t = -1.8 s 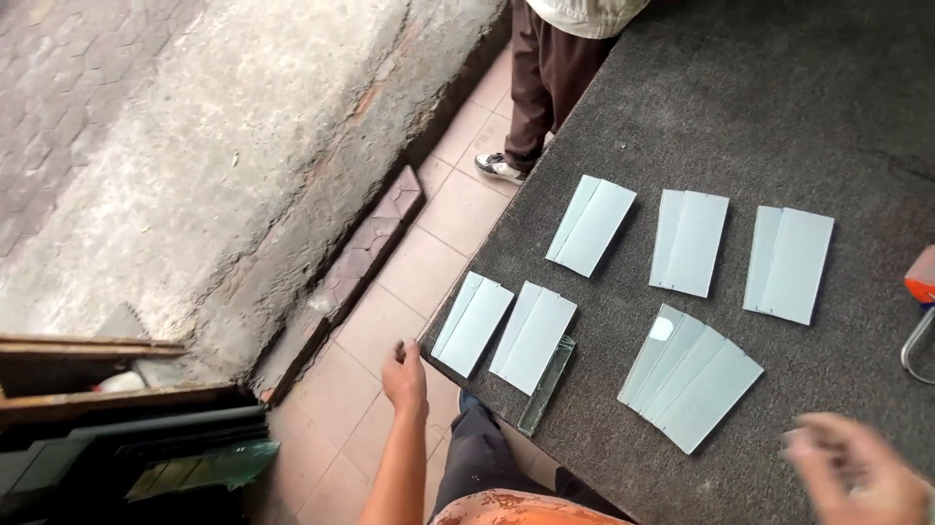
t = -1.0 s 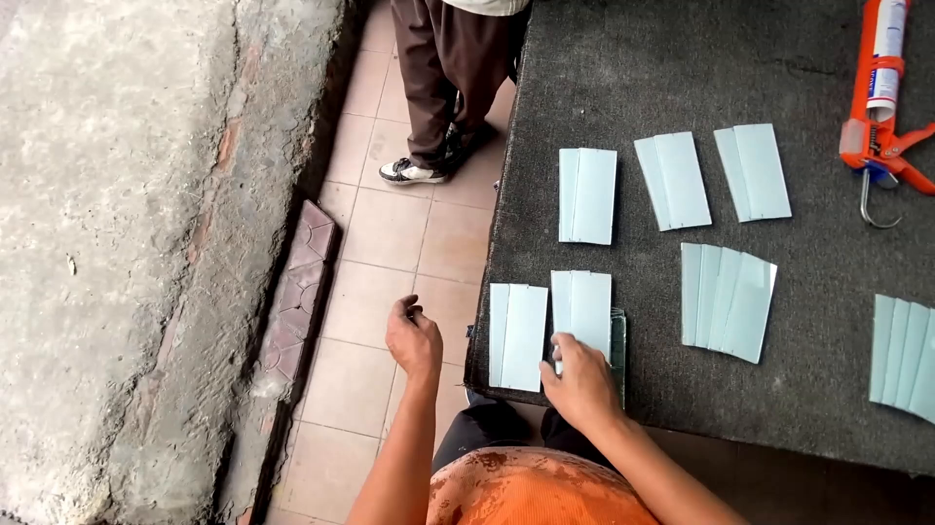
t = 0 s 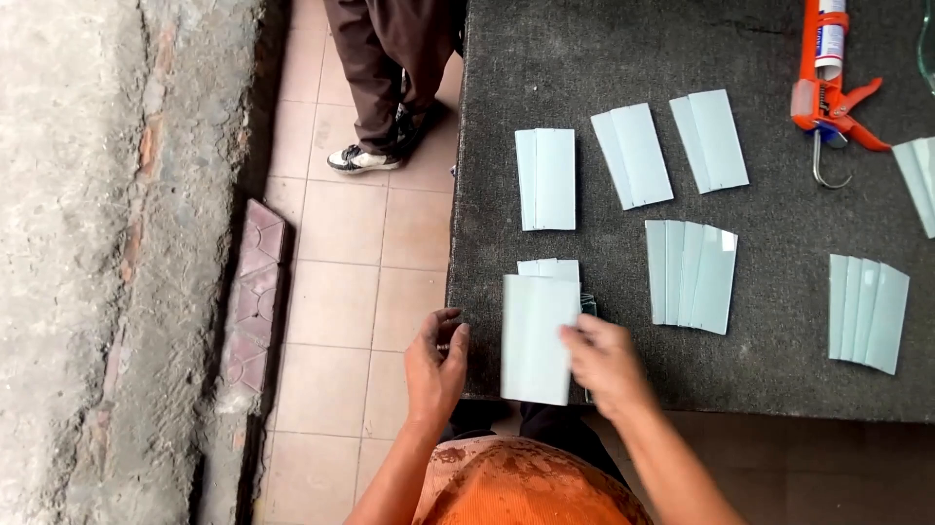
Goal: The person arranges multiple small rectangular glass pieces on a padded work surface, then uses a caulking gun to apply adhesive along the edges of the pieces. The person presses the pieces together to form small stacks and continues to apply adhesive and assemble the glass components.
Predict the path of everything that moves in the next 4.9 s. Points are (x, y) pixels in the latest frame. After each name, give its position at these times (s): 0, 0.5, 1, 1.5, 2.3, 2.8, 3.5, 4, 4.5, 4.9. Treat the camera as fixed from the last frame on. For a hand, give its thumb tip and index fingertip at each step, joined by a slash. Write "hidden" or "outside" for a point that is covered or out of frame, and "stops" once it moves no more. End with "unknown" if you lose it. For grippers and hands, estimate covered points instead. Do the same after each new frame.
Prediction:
small stack of pale glass rectangles: (539, 338) (599, 317) (590, 315) stops
left hand: (462, 328)/(460, 311) (520, 326)/(526, 295) (543, 334)/(557, 304) (548, 345)/(563, 305) (547, 344)/(562, 304) (545, 340)/(561, 304) (550, 342)/(561, 305) (552, 343)/(562, 304) (553, 343)/(562, 305) (547, 338)/(563, 305)
right hand: (562, 331)/(559, 323) (623, 303)/(620, 317) (611, 303)/(610, 318) (607, 302)/(605, 320) (607, 302)/(604, 318) (607, 302)/(603, 316) (605, 303)/(601, 314) (604, 303)/(600, 314) (603, 301)/(601, 310) (601, 308)/(606, 318)

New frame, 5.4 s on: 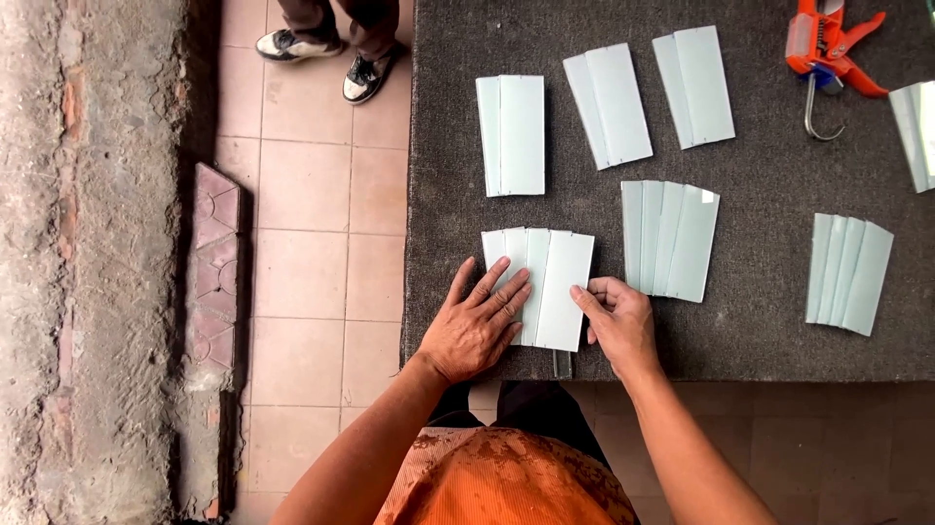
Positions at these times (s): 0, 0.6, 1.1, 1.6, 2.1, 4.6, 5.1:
small stack of pale glass rectangles: (557, 290) (556, 290) (555, 290) (556, 289) (541, 276) stops
left hand: (521, 322)/(536, 283) (520, 325)/(536, 285) (521, 322)/(537, 286) (519, 323)/(537, 285) (458, 297)/(440, 257) (572, 409)/(549, 404) (675, 295)/(647, 270)
right hand: (572, 287)/(580, 296) (574, 288)/(580, 296) (573, 289)/(580, 295) (584, 290)/(596, 288) (506, 390)/(516, 341) (923, 345)/(910, 322) unknown

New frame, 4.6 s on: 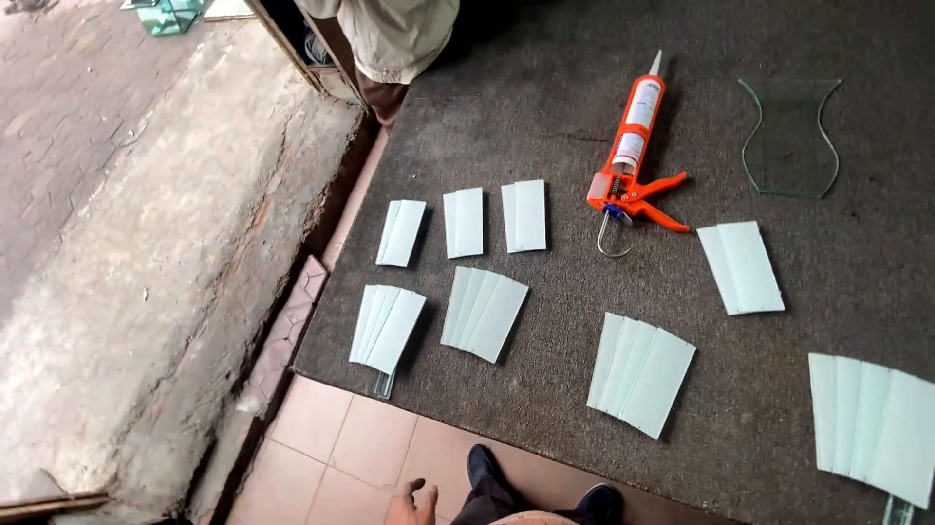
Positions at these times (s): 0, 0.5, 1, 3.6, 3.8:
fanned stack of pale glass rectangles: (482, 312) (482, 312) (481, 312) (478, 153) (475, 143)
left hand: (439, 481)/(422, 469) (457, 346)/(437, 321) (467, 314)/(440, 292) (453, 149)/(446, 145) (431, 142)/(427, 137)

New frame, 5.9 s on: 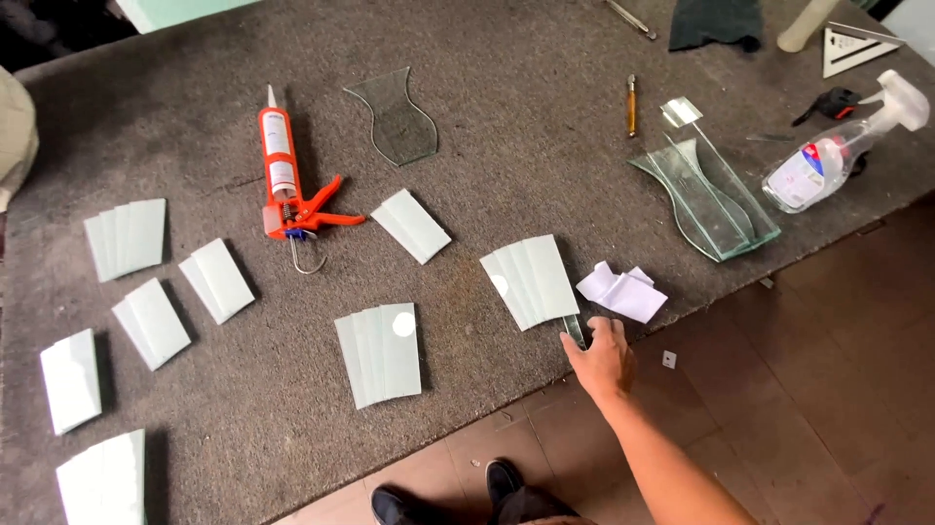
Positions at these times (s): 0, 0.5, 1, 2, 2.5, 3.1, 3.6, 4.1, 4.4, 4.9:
bundle of narrow clear glass strips: (574, 330) (585, 316) (611, 365) (446, 371) (456, 361) (479, 352) (495, 333) (384, 363) stops
fanned stack of pale glass rectangles: (380, 353) (380, 353) (380, 353) (383, 357) (386, 358) (415, 351) (472, 326) stops
small stack of pale glass rectangles: (152, 322) (152, 322) (152, 322) (152, 322) (152, 322) (152, 322) (152, 322) (146, 319) (166, 328) (171, 329)
right hand: (564, 336)/(590, 326) (585, 343)/(599, 339) (609, 383)/(619, 383) (440, 395)/(451, 398) (451, 384)/(462, 387) (474, 372)/(485, 374) (489, 352)/(498, 354) (392, 388)/(402, 378) (397, 388)/(407, 378) (397, 389)/(410, 376)

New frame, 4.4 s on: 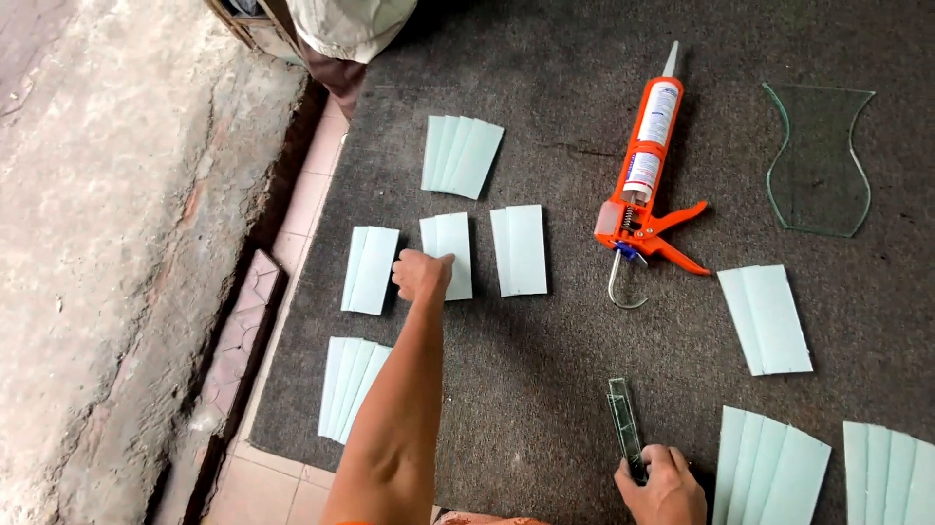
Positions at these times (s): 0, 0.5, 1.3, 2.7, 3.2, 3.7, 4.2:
bundle of narrow clear glass strips: (627, 432) (630, 433) (558, 429) (538, 436) (535, 430) stops
small stack of pale glass rectangles: (447, 255) (450, 259) (528, 366) (518, 373) (511, 378) stops
left hand: (454, 255)/(415, 261) (450, 252)/(426, 252) (534, 365)/(506, 351) (550, 372)/(512, 321) (543, 374)/(504, 323) (523, 365)/(486, 323) (516, 389)/(481, 344)
right hand: (626, 466)/(642, 464) (627, 467)/(648, 465) (557, 457)/(570, 456) (533, 452)/(546, 451) (526, 459)/(541, 456) (517, 454)/(541, 447) (516, 458)/(539, 451)

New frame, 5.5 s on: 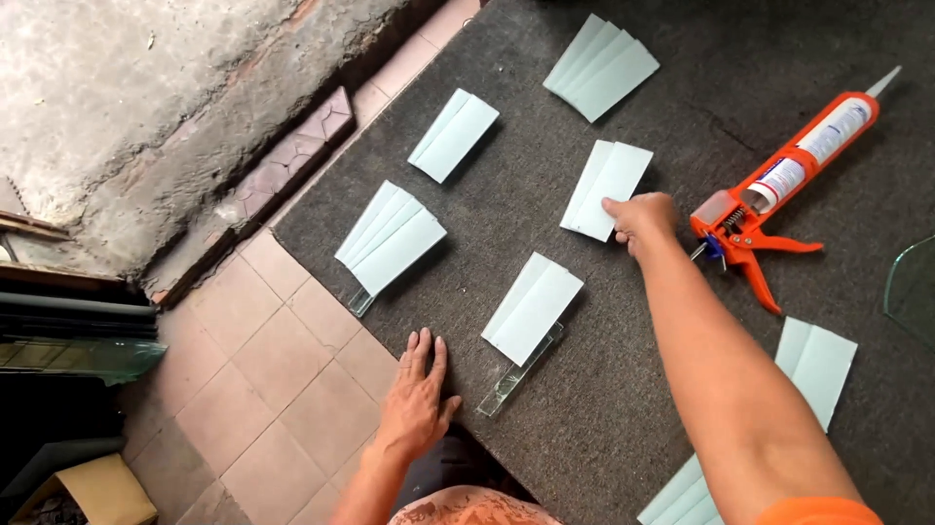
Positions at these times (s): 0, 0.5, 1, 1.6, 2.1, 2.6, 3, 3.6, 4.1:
small stack of pale glass rectangles: (606, 190) (590, 312) (553, 331) stops
left hand: (460, 399)/(442, 340) (467, 365)/(465, 351) (494, 365)/(476, 347) (498, 356)/(482, 341) (497, 353)/(483, 341) (490, 354)/(483, 340) (500, 351)/(485, 341) stops
right hand: (601, 202)/(620, 212) (587, 336)/(588, 343) (553, 352)/(555, 357) (552, 349)/(552, 355) (550, 350)/(551, 356) (551, 349)/(553, 357) (550, 349)/(552, 357) (557, 348)/(565, 365) (568, 349)/(564, 366)

